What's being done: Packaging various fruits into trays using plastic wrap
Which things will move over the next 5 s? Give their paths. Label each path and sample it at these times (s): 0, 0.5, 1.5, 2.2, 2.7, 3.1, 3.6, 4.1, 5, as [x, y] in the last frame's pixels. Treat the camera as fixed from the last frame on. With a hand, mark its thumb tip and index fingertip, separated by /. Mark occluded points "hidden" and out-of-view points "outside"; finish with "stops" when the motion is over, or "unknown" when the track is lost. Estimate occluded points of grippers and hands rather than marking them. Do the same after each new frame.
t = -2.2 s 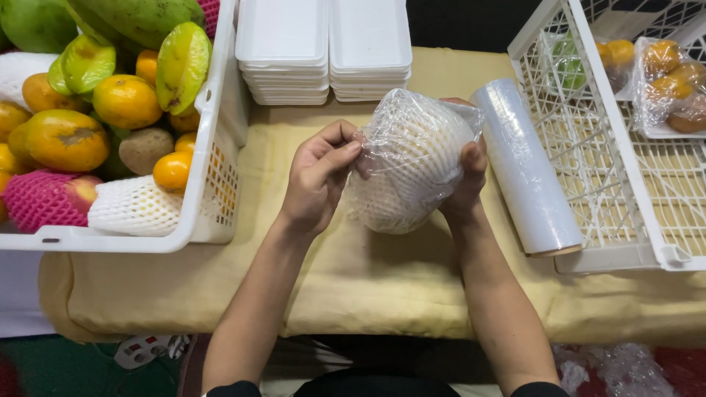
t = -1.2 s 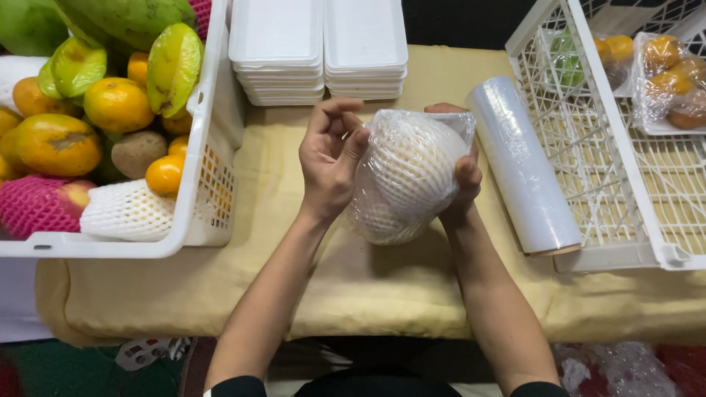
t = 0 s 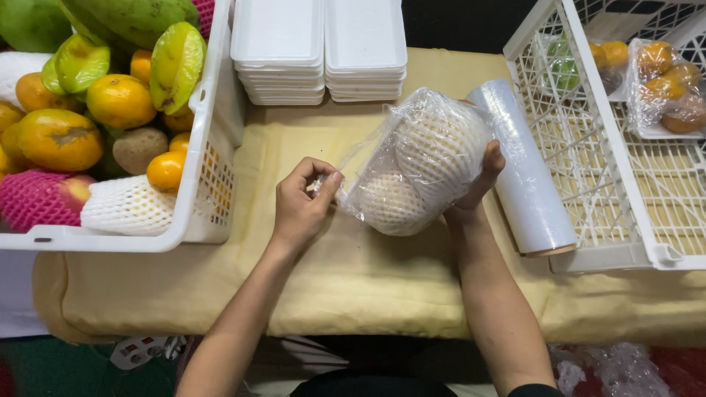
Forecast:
plastic-wrapped tray of foam-netted fruit: [417, 161] [416, 163] [418, 165] [416, 166] [416, 165] [420, 161] [427, 148] [434, 149] [439, 150]
left hand: [338, 175]/[336, 176] [344, 166]/[347, 162] [339, 168]/[341, 170] [365, 172]/[355, 170] [368, 165]/[360, 153] [386, 192]/[379, 161] [346, 170]/[340, 142] [364, 186]/[371, 191] [424, 145]/[419, 99]
right hand: [504, 139]/[461, 98] [494, 146]/[455, 103] [490, 154]/[448, 102] [482, 155]/[445, 103] [467, 162]/[438, 106] [473, 156]/[445, 107] [508, 135]/[463, 95] [506, 140]/[468, 98] [507, 137]/[471, 95]

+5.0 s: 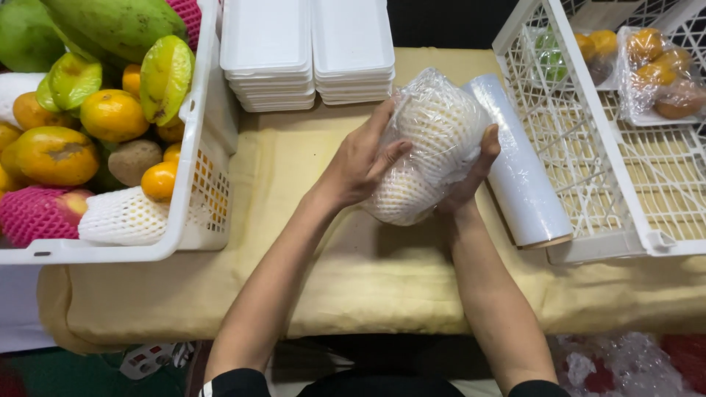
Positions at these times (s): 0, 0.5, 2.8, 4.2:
plastic-wrapped tray of foam-netted fruit: [427, 147] [437, 149] [614, 117] [598, 126]
left hand: [410, 142]/[404, 97] [427, 164]/[428, 87] [447, 237]/[451, 185] [446, 235]/[453, 191]
right hand: [492, 130]/[456, 90] [495, 127]/[435, 91] [631, 92]/[592, 70] [608, 173]/[584, 58]

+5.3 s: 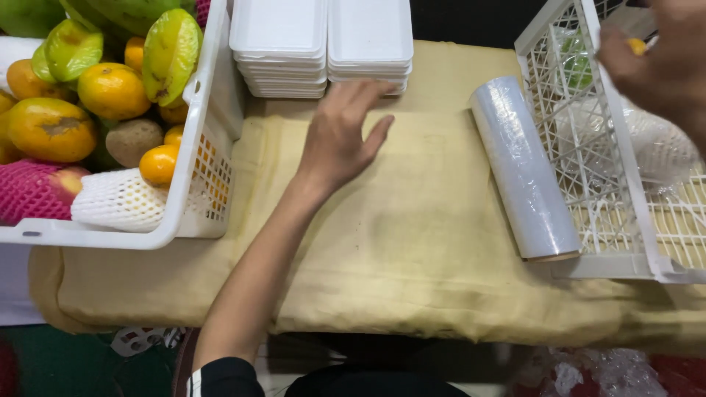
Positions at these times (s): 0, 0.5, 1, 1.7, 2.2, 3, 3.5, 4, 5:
white foam tray: [279, 17] [266, 2] [262, 12] [355, 165] [336, 192] [345, 188] stops
orange with a brown scar: [52, 130] [52, 130] [52, 130] [52, 130] [52, 130] [56, 132] [27, 133] [332, 170] [346, 189]
left hand: [389, 117]/[392, 86] [272, 70]/[288, 49] [294, 55]/[311, 49] [328, 203]/[338, 174] [258, 269]/[267, 236] [86, 149]/[25, 103] [84, 174]/[101, 147] [349, 185]/[331, 142] [344, 208]/[357, 167]
right hand: [603, 23]/outside [367, 58]/[359, 49] [325, 21]/[332, 20] [404, 136]/[398, 133] [392, 158]/[386, 139] stops

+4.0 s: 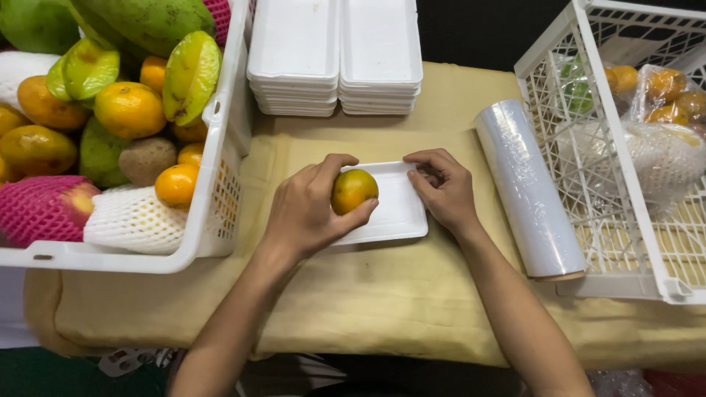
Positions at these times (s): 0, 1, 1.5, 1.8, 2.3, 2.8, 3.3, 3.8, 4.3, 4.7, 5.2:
orange with a brown scar: [353, 192] [363, 209] [340, 186] [339, 187] [337, 188] [337, 188] [337, 188] [335, 186] stops
brown kiwi-like fruit: [148, 160] [148, 160] [148, 160] [148, 160] [148, 160] [146, 156] [159, 216] [387, 186] [375, 186] [358, 213] [345, 221]
left hand: [371, 208]/[354, 164] [360, 227]/[375, 188] [348, 213]/[353, 167] [345, 212]/[348, 170] [185, 177]/[133, 169] [181, 153]/[88, 162] [203, 236]/[117, 179] [376, 201]/[395, 161] [340, 210]/[345, 165] [328, 210]/[344, 158] [351, 239]/[352, 166]
right hand: [412, 173]/[407, 159] [410, 174]/[403, 161] [416, 173]/[406, 162] [416, 175]/[406, 163] [419, 172]/[409, 166] [419, 173]/[410, 168] [420, 169]/[413, 160] [386, 211]/[399, 155] [374, 206]/[378, 166] [377, 217]/[352, 207] [365, 228]/[357, 208]

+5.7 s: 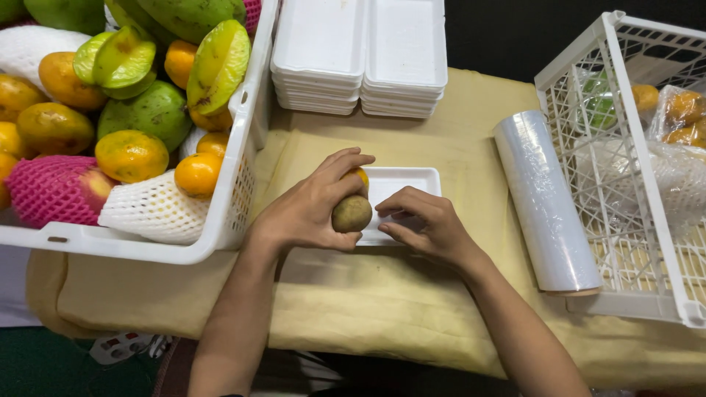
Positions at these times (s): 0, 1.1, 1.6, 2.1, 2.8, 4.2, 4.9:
small green starfruit: [117, 62] [117, 62] [123, 59] [358, 230] [432, 189] [420, 208] [418, 205]
left hand: [356, 244]/[366, 204] [200, 180]/[166, 117] [137, 91]/[79, 52] [356, 250]/[338, 207] [401, 224]/[408, 184] [386, 223]/[384, 177] [386, 222]/[384, 178]
right hand: [378, 225]/[376, 212] [427, 192]/[420, 187] [437, 186]/[429, 181] [451, 188]/[443, 172] [437, 190]/[439, 158] [426, 199]/[419, 179] [432, 193]/[417, 179]

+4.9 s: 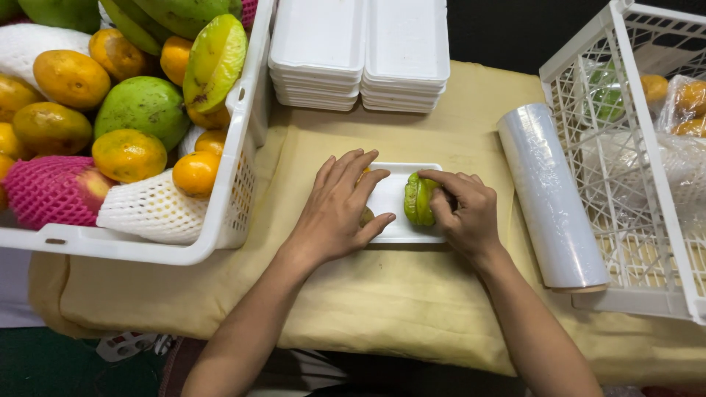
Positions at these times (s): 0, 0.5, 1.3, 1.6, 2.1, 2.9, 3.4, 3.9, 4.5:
greenish-yellow orange: [129, 156] [129, 156] [130, 149] [214, 190] [409, 168] [381, 199] stops
left hand: [388, 218]/[386, 173] [394, 242]/[394, 198] [164, 162]/[96, 146] [264, 205]/[169, 129] [384, 234]/[385, 161] [375, 230]/[377, 170] [380, 220]/[383, 179] [384, 226]/[386, 171] [341, 252]/[339, 150]
right hand: [435, 188]/[420, 174] [447, 178]/[440, 161] [435, 188]/[423, 173] [449, 190]/[439, 142] [410, 171]/[403, 139] [382, 235]/[379, 176] [405, 224]/[403, 180] [410, 226]/[414, 151] [550, 193]/[567, 168]

